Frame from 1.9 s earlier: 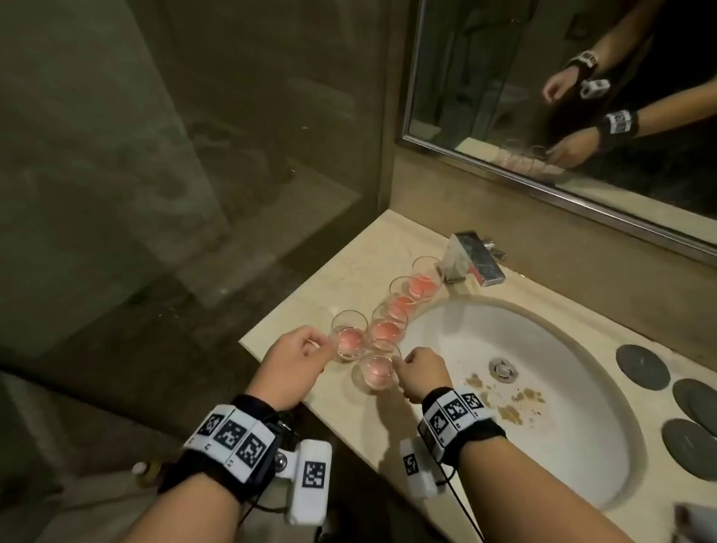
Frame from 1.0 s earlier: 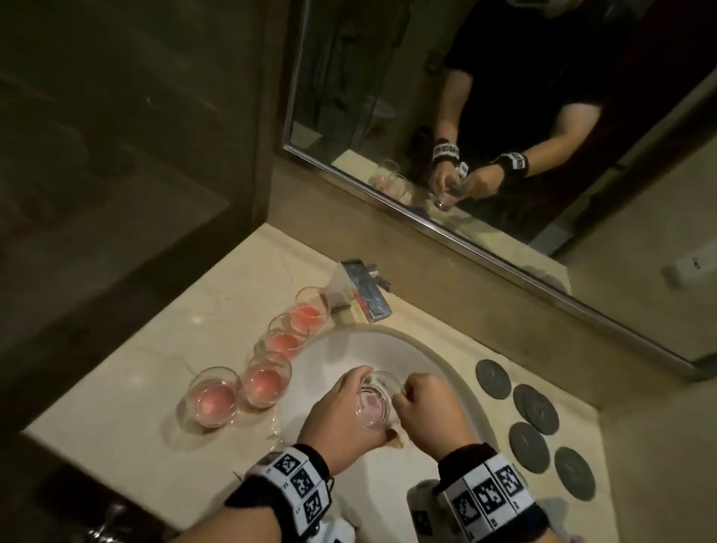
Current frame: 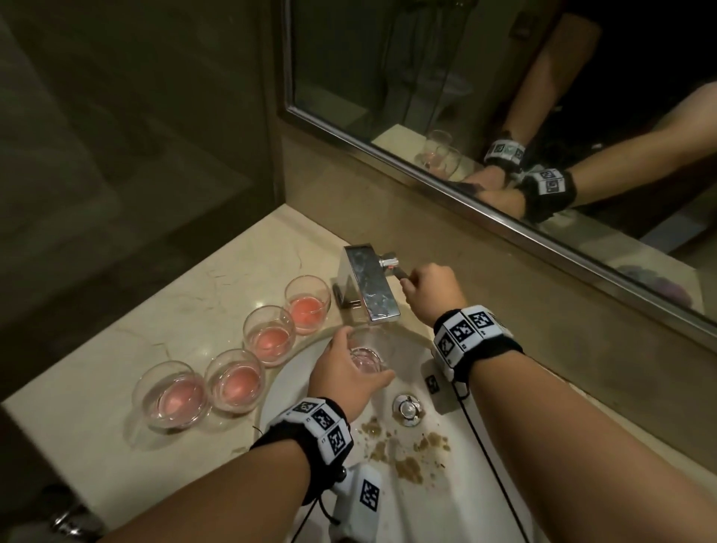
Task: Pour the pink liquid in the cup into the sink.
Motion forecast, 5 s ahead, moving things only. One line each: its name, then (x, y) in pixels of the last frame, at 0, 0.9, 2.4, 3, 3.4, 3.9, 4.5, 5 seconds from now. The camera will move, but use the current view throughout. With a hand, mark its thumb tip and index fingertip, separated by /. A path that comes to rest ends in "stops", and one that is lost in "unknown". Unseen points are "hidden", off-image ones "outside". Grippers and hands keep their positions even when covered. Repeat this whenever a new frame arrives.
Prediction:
clear glass tumbler: (367, 352) (370, 349) (382, 365) (388, 365) (388, 362) (388, 365) (443, 377) (425, 402)
left hand: (398, 372)/(360, 330) (401, 366)/(365, 336) (394, 368)/(369, 350) (391, 373)/(374, 350) (388, 364)/(368, 344) (384, 377)/(369, 353) (401, 365)/(418, 400) (397, 369)/(412, 393)
right hand: (405, 279)/(411, 294) (359, 395)/(374, 356) (404, 360)/(378, 365) (411, 351)/(379, 365) (407, 352)/(381, 359) (405, 352)/(395, 358) (428, 386)/(446, 348) (402, 422)/(439, 389)

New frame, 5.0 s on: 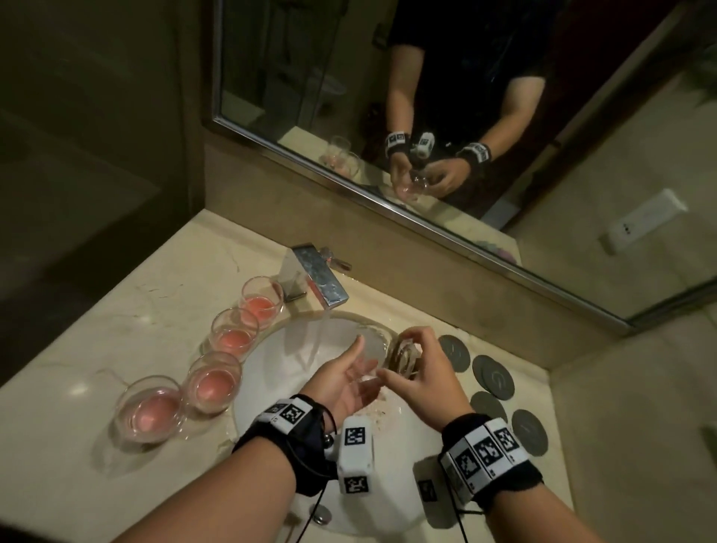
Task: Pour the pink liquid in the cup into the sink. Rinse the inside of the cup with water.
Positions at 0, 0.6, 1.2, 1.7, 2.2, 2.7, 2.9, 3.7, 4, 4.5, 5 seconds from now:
clear glass tumbler: (390, 353) (394, 394) (432, 411) (403, 397) (384, 324) (363, 291) (359, 288) (357, 274) stops
left hand: (364, 336)/(374, 352) (401, 426)/(389, 359) (407, 394)/(391, 381) (413, 425)/(389, 368) (352, 379)/(332, 353) (326, 361)/(307, 350) (317, 358)/(299, 348) (290, 377)/(273, 368) (271, 382)/(264, 382) (192, 428)/(145, 365) (173, 441)/(121, 388)
right hand: (376, 371)/(398, 342) (363, 437)/(402, 357) (402, 428)/(437, 379) (381, 428)/(407, 355) (365, 341)/(393, 299) (345, 303)/(371, 278) (343, 297)/(369, 274) (340, 286)/(374, 269) (323, 347)/(337, 336) (273, 384)/(281, 373) (274, 417)/(285, 401)

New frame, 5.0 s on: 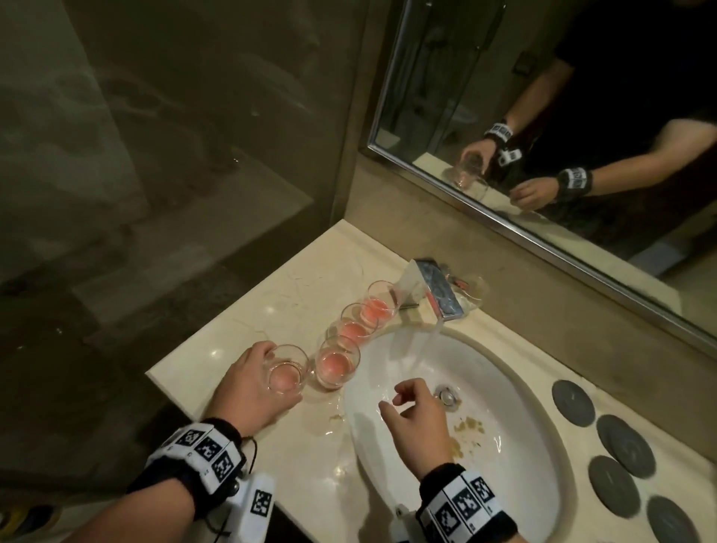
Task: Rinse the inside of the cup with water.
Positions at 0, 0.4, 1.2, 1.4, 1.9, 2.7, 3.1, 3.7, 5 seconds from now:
clear glass tumbler: (285, 371) (381, 357) (432, 353) (430, 369) (443, 363) (437, 355) (436, 357) (439, 354) (430, 354)
left hand: (305, 397)/(276, 345) (404, 393)/(382, 327) (455, 359)/(423, 348) (446, 363)/(420, 355) (455, 359)/(430, 350) (443, 360)/(425, 341) (450, 364)/(427, 340) (447, 360)/(427, 339) (442, 350)/(418, 338)
right hand: (382, 403)/(393, 392) (393, 407)/(412, 373) (424, 378)/(435, 360) (428, 382)/(431, 368) (456, 355)/(439, 359) (455, 351)/(429, 359) (461, 348)/(427, 357) (458, 345)/(432, 353) (446, 349)/(422, 356)

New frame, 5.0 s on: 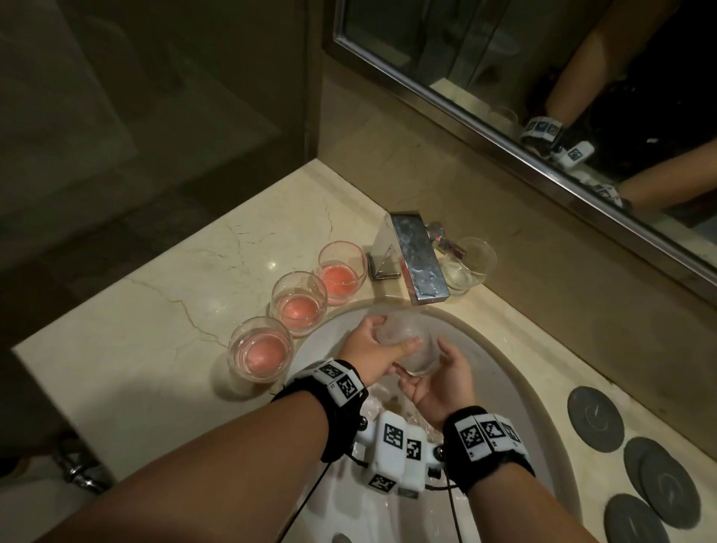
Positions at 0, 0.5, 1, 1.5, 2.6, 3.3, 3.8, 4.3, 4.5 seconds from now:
clear glass tumbler: (408, 341) (417, 339) (412, 339) (443, 347) (434, 409) (504, 317) (500, 301) (505, 295) (502, 295)
left hand: (418, 341)/(393, 320) (425, 351)/(409, 317) (419, 349)/(400, 325) (427, 362)/(393, 339) (427, 435)/(419, 376) (406, 365)/(395, 374) (392, 373)/(384, 380) (360, 388)/(349, 402) (314, 413)/(285, 425)
right hand: (428, 337)/(396, 343) (441, 329)/(407, 341) (437, 333)/(408, 338) (430, 340)/(457, 321) (389, 440)/(455, 375) (473, 328)/(534, 305) (477, 305)/(528, 294) (477, 306)/(536, 301) (459, 334)/(503, 327)

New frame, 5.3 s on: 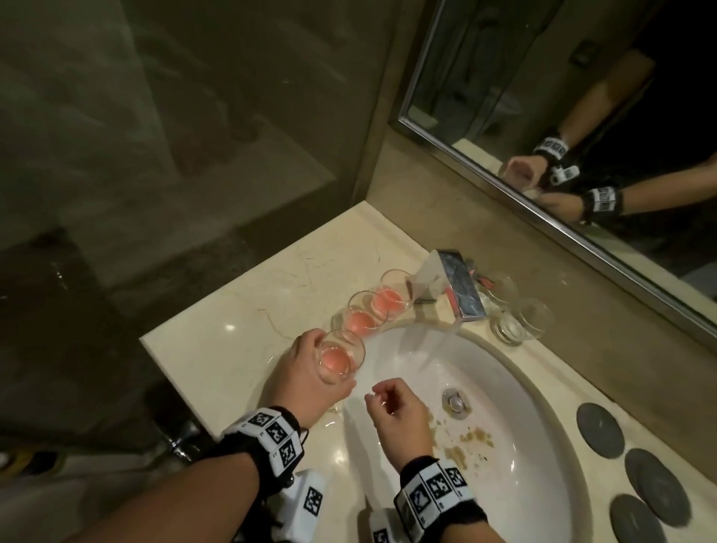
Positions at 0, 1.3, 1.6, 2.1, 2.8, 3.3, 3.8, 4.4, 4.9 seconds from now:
clear glass tumbler: (338, 356) (462, 355) (457, 354) (463, 359) (457, 349) (457, 351) (454, 352) (496, 352) (465, 365)
left hand: (362, 386)/(329, 337) (467, 360)/(448, 334) (466, 364)/(446, 339) (456, 370)/(421, 353) (465, 361)/(447, 332) (464, 362)/(443, 332) (461, 362)/(444, 337) (461, 378)/(438, 375) (455, 361)/(444, 364)
right hand: (369, 397)/(373, 395) (483, 353)/(450, 358) (480, 349)/(451, 358) (487, 342)/(473, 355) (476, 339)/(440, 346) (481, 341)/(442, 351) (476, 336)/(448, 354) (469, 347)/(499, 335) (461, 372)/(484, 363)

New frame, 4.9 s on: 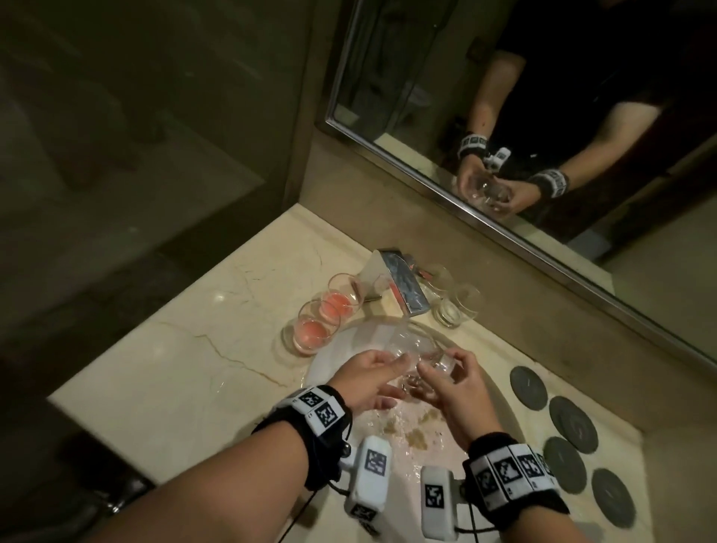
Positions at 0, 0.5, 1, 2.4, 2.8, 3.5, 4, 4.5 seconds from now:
clear glass tumbler: (420, 360) (417, 407) (478, 368) (493, 328) stops
clear glass tumbler: (315, 326) (315, 326) (315, 326) (315, 326) (316, 323) (399, 346) (413, 386) (404, 348)
left hand: (412, 359)/(400, 360) (415, 426)/(404, 379) (421, 403)/(402, 392) (338, 362)/(277, 345) (350, 335)/(306, 306) (425, 339)/(393, 331) (420, 360)/(404, 393) (422, 341)/(397, 330)
right hand: (418, 368)/(435, 353) (389, 439)/(421, 386) (450, 379)/(490, 353) (471, 340)/(513, 335) (440, 383)/(479, 365) (417, 352)/(393, 355) (432, 365)/(438, 368) (423, 344)/(393, 351)

